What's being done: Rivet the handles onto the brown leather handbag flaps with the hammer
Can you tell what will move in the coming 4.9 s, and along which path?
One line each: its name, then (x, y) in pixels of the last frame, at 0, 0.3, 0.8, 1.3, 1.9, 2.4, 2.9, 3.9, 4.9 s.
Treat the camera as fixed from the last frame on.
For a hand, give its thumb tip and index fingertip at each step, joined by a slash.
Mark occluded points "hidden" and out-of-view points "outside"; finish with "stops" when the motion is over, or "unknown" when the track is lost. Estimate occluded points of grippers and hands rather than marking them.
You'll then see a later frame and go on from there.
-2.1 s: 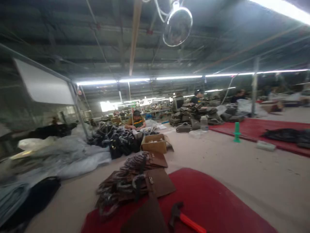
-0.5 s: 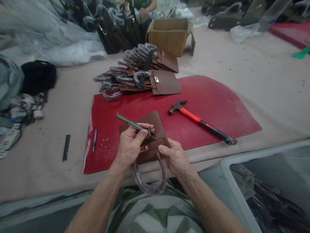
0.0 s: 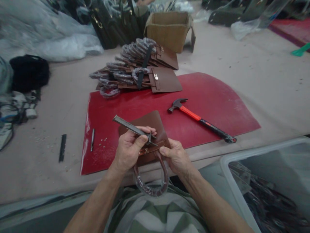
brown leather handbag flap with handle: (144, 137) (143, 137) (143, 139) (143, 141) (142, 141) (142, 139) (141, 140) (138, 132) (135, 133)
two-pronged steel punch: (133, 128) (133, 129) (136, 129) (138, 127) (137, 127) (136, 129) (137, 131) (134, 138) (146, 136)
left hand: (147, 136)/(149, 132) (148, 137)/(150, 133) (150, 135)/(151, 133) (150, 134)/(152, 132) (150, 134)/(151, 133) (150, 136)/(151, 134) (150, 138)/(152, 135) (147, 140)/(150, 137) (150, 140)/(153, 137)
right hand: (160, 150)/(155, 142) (160, 149)/(155, 143) (160, 149)/(155, 145) (159, 152)/(158, 154) (157, 152)/(157, 154) (159, 151)/(161, 158) (158, 152)/(158, 156) (153, 148)/(154, 152) (202, 123)/(203, 119)

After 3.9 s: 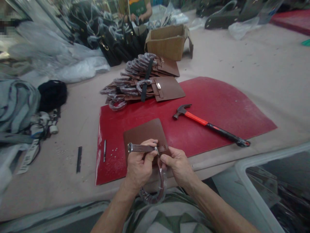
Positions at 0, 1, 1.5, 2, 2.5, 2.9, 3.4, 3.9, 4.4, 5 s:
claw hammer with orange and black handle: (206, 124) (205, 124) (203, 138) (277, 155) (210, 160) (199, 133) (194, 132) stops
two-pronged steel punch: (142, 148) (152, 147) (152, 149) (153, 148) (152, 151) (152, 147) (154, 146) (110, 132) (115, 128) (112, 133)
left hand: (154, 150)/(157, 146) (157, 149)/(160, 146) (157, 150)/(161, 148) (157, 150)/(161, 149) (157, 150)/(161, 149) (157, 149)/(160, 149) (157, 149)/(160, 147) (122, 137)/(123, 135) (113, 140)/(114, 138) (126, 160)/(128, 156)
right hand: (161, 157)/(162, 161) (209, 128)/(209, 123) (196, 134)/(202, 142) (238, 158)/(234, 167) (208, 173)/(219, 180) (194, 134)/(200, 142) (167, 150)/(163, 147) (167, 149)/(164, 144) stops

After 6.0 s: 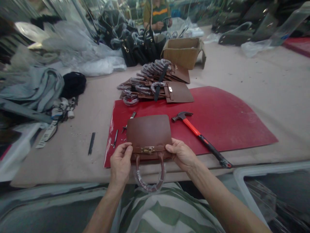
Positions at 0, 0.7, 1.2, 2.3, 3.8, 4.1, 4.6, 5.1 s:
brown leather handbag flap with handle: (149, 137) (151, 139) (154, 134) (152, 136) (155, 139) (152, 138) stops
left hand: (132, 146)/(130, 144) (135, 148)/(134, 148) (143, 152)/(140, 142) (137, 155)/(145, 154) (138, 156)/(146, 154) (112, 146)/(118, 142) unknown
right hand: (166, 148)/(162, 142) (166, 150)/(162, 143) (169, 148)/(165, 134) (173, 147)/(166, 150) (175, 150)/(175, 147) (169, 140)/(168, 138) stops

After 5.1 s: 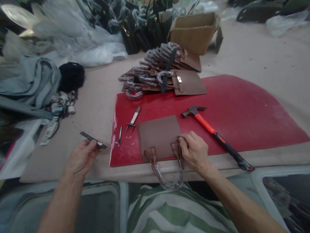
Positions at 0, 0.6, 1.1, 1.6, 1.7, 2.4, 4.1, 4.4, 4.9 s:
claw hammer with orange and black handle: (213, 132) (213, 132) (213, 132) (213, 132) (213, 132) (213, 132) (245, 148) (211, 160) (219, 162)
flat black chisel: (93, 140) (150, 144) (149, 146) (152, 149) (152, 149) (152, 147) hidden (159, 148) (159, 149)
left hand: (100, 140)/(96, 142) (154, 147)/(152, 143) (152, 148)/(153, 145) (155, 150)/(156, 147) stops
right hand: (181, 138)/(179, 139) (181, 138)/(179, 140) (181, 138)/(180, 140) (181, 138)/(179, 140) (181, 138)/(179, 140) (182, 138)/(180, 140) (220, 140)/(220, 149) (211, 161)/(216, 170) (216, 171)/(220, 181)

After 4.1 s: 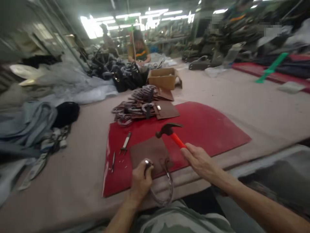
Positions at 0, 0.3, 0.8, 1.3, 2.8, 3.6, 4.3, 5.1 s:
claw hammer with orange and black handle: (186, 151) (165, 165) (166, 164) (163, 153) (158, 154) (158, 155) (172, 150) (168, 163)
flat black chisel: hidden (134, 173) (134, 173) (134, 173) (132, 171) (137, 169) (138, 167) (137, 172)
right hand: (171, 150)/(174, 156) (163, 165)/(169, 170) (163, 168)/(168, 175) (156, 152)/(160, 158) (152, 158)/(156, 156) (152, 158)/(156, 156) (166, 153)/(173, 159) (166, 164)/(172, 170)

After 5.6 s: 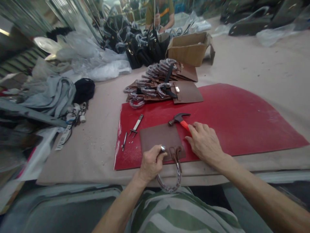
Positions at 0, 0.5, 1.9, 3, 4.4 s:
claw hammer with orange and black handle: (195, 135) (198, 136) (198, 136) (198, 136) (209, 149)
flat black chisel: (162, 150) (126, 137) hidden (112, 144) (112, 144)
thin metal hole punch: (124, 141) hidden (121, 137) (157, 148) (161, 150)
left hand: (164, 153)/(166, 151) (131, 137)/(130, 136) (125, 134)/(123, 138) (158, 149)/(160, 148) (162, 153)/(165, 152)
right hand: (187, 136)/(188, 130) (172, 145)/(169, 137) (172, 145)/(168, 138) (172, 145)/(168, 137) (199, 157)/(204, 165)

